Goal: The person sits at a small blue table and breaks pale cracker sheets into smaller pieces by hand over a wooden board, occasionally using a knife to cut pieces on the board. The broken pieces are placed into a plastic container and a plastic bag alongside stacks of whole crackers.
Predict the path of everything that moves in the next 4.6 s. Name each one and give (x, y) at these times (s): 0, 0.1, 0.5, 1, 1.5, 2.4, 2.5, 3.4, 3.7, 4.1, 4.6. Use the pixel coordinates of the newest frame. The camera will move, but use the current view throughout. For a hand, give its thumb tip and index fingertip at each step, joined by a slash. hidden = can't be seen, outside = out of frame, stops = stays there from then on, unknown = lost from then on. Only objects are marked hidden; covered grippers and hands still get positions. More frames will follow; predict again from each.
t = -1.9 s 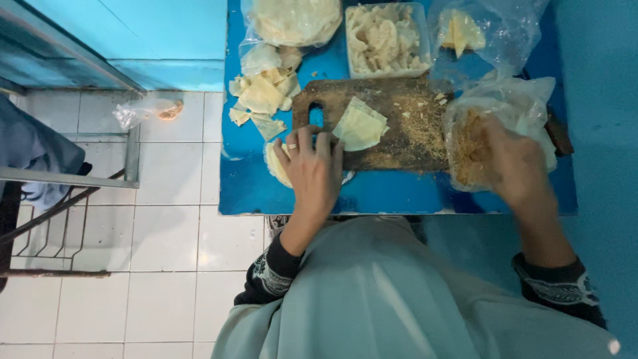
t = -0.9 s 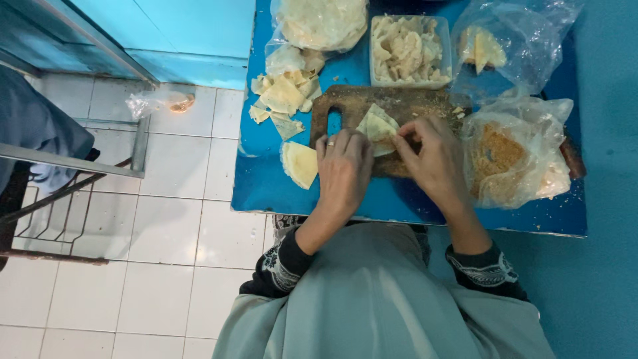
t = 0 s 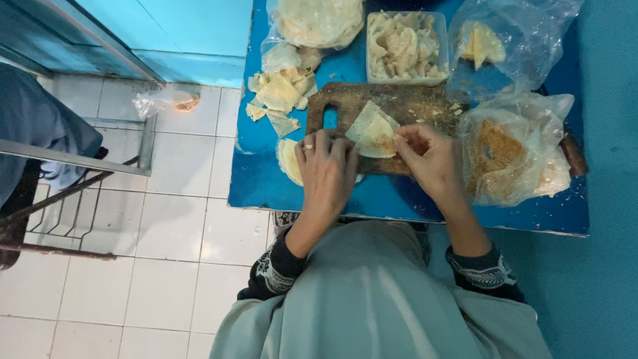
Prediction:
pale yellow triangular pastry sheet: (379, 139) (380, 139) (379, 153) (378, 151) (378, 151) (380, 150) (381, 149) (380, 149) (379, 145) (378, 147) (376, 157)
left hand: (356, 148)/(349, 144) (358, 153)/(351, 148) (360, 159)/(358, 152) (355, 161)/(362, 148) (362, 158)/(359, 149) (370, 156)/(367, 155) (370, 159)/(368, 155) (368, 154)/(362, 152) (366, 162)/(363, 155) (368, 148)/(364, 142) (364, 168)/(367, 155)
right hand: (397, 140)/(399, 131) (397, 144)/(398, 136) (400, 156)/(400, 147) (399, 157)/(399, 147) (398, 156)/(396, 148) (389, 160)/(390, 148) (389, 161)/(388, 152) (384, 155)/(392, 152) (391, 160)/(395, 153) (386, 147)/(394, 143) (384, 167)/(391, 163)

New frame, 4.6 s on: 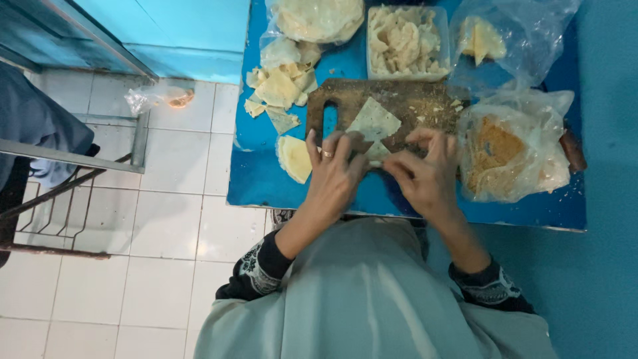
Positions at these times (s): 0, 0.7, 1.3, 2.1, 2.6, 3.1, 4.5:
pale yellow triangular pastry sheet: (378, 154) (376, 148) (371, 142) (379, 146) (377, 147) (376, 153) (370, 151)
knife with brown wooden handle: (568, 142) (568, 142) (568, 142) (568, 142) (567, 140) (562, 116) (421, 200)
left hand: (364, 165)/(367, 152) (373, 161)/(369, 155) (356, 149)/(360, 136) (369, 156)/(366, 147) (371, 153)/(367, 149) (371, 160)/(372, 147) (366, 166)/(371, 149)
right hand: (384, 164)/(390, 160) (380, 152)/(386, 149) (372, 143)/(385, 135) (402, 147)/(406, 125) (572, 171)/(587, 154) (547, 148)/(574, 123) (444, 227)/(442, 202)

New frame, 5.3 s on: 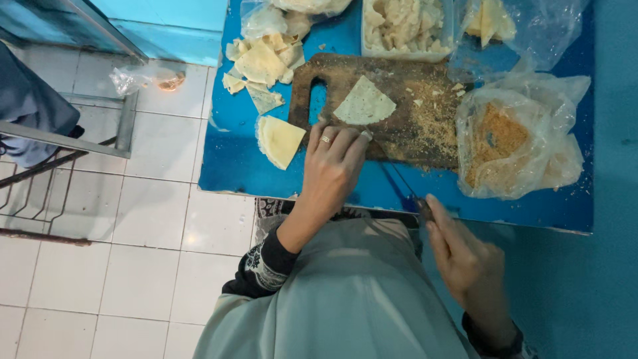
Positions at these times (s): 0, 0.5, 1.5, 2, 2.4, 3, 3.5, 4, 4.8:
knife with brown wooden handle: (416, 197) (422, 174) (419, 201) (408, 196) (423, 201) (403, 193) (405, 189) (405, 195) (426, 203)
left hand: (360, 150)/(365, 134) (363, 146)/(364, 133) (366, 141)/(365, 134) (363, 144)/(366, 134) (365, 142)/(363, 136) (364, 140)/(363, 133) (361, 135)/(358, 132) (357, 130)/(356, 125) (363, 145)/(358, 134)
right hand: (429, 226)/(430, 197) (453, 198)/(443, 177) (432, 222)/(437, 196) (417, 219)/(419, 192) (429, 222)/(436, 194) (405, 213)/(412, 185) (407, 202)/(415, 173) (400, 201)/(407, 173) (425, 210)/(435, 179)

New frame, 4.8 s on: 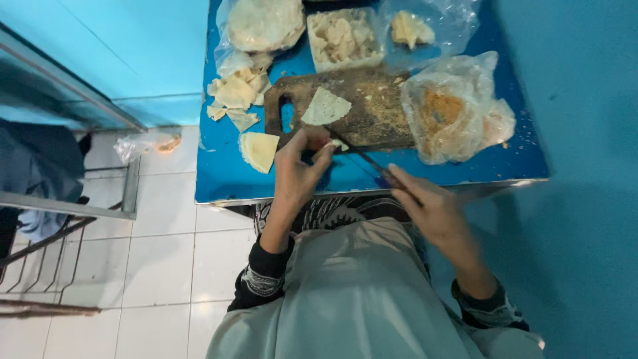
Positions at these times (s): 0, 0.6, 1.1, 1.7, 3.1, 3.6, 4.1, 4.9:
pale yellow triangular pastry sheet: (335, 145) (335, 154) (353, 166) (362, 175) (353, 173) (355, 97) hidden hidden
knife with brown wooden handle: (381, 171) (513, 83) (503, 86) (502, 92) stops
left hand: (331, 148)/(324, 140) (327, 150)/(331, 144) (346, 169)/(349, 154) (362, 179)/(362, 165) (355, 176)/(347, 150) (340, 142)/(331, 105) (310, 135)/(298, 127) (320, 126)/(313, 120)
right hand: (396, 192)/(396, 162) (512, 104)/(524, 83) (515, 95)/(528, 70) (517, 94)/(536, 68) (377, 161)/(367, 158) (380, 101)/(378, 97) unknown

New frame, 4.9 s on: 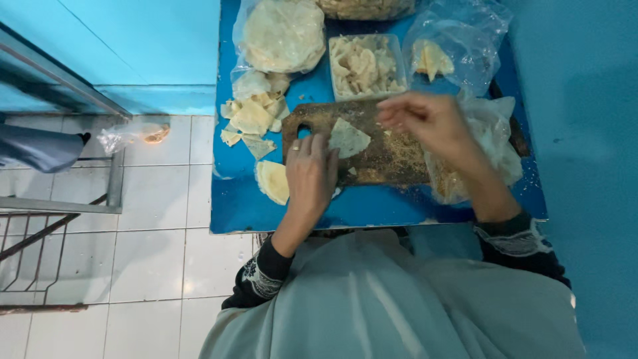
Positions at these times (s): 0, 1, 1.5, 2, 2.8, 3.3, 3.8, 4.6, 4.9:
pale greenish triangular pastry sheet: (348, 139) (348, 139) (348, 139) (348, 139) (347, 137) (342, 136) (341, 132) (342, 126) (341, 124)
left hand: (333, 151)/(327, 144) (325, 151)/(327, 146) (327, 154)/(326, 146) (328, 149)/(325, 139) (339, 145)/(333, 135) (333, 157)/(332, 146) (333, 139)/(328, 125) (334, 130)/(332, 119) (333, 137)/(334, 127)
right hand: (396, 116)/(382, 106) (469, 165)/(461, 131) (455, 155)/(462, 145) (343, 147)/(337, 136) (364, 136)/(370, 127) (356, 144)/(350, 133) (347, 136)/(348, 131) (349, 135)/(353, 129) (350, 131)/(355, 125)

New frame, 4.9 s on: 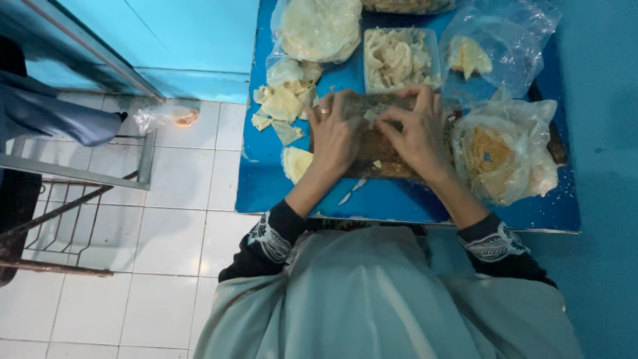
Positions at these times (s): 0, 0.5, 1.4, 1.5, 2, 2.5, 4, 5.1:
pale greenish triangular pastry sheet: (371, 117) (364, 115) (361, 151) (359, 158) (362, 154) (357, 147) (370, 149) (370, 149)
knife with brown wooden handle: (554, 141) (554, 141) (554, 141) (554, 141) (554, 141) (554, 141) (589, 146) (425, 200)
left hand: (360, 130)/(362, 120) (321, 121)/(320, 96) (309, 158)/(293, 131) (330, 169)/(324, 151) (355, 163)/(349, 158) (329, 157)/(327, 143) (358, 161)/(359, 146) (362, 164)/(361, 152)
right hand: (379, 125)/(384, 120) (372, 99)/(377, 95) (370, 150)/(375, 142) (370, 162)/(377, 156) (367, 159)/(370, 145) (366, 139)/(365, 133) (592, 160)/(598, 140) (433, 218)/(434, 196)

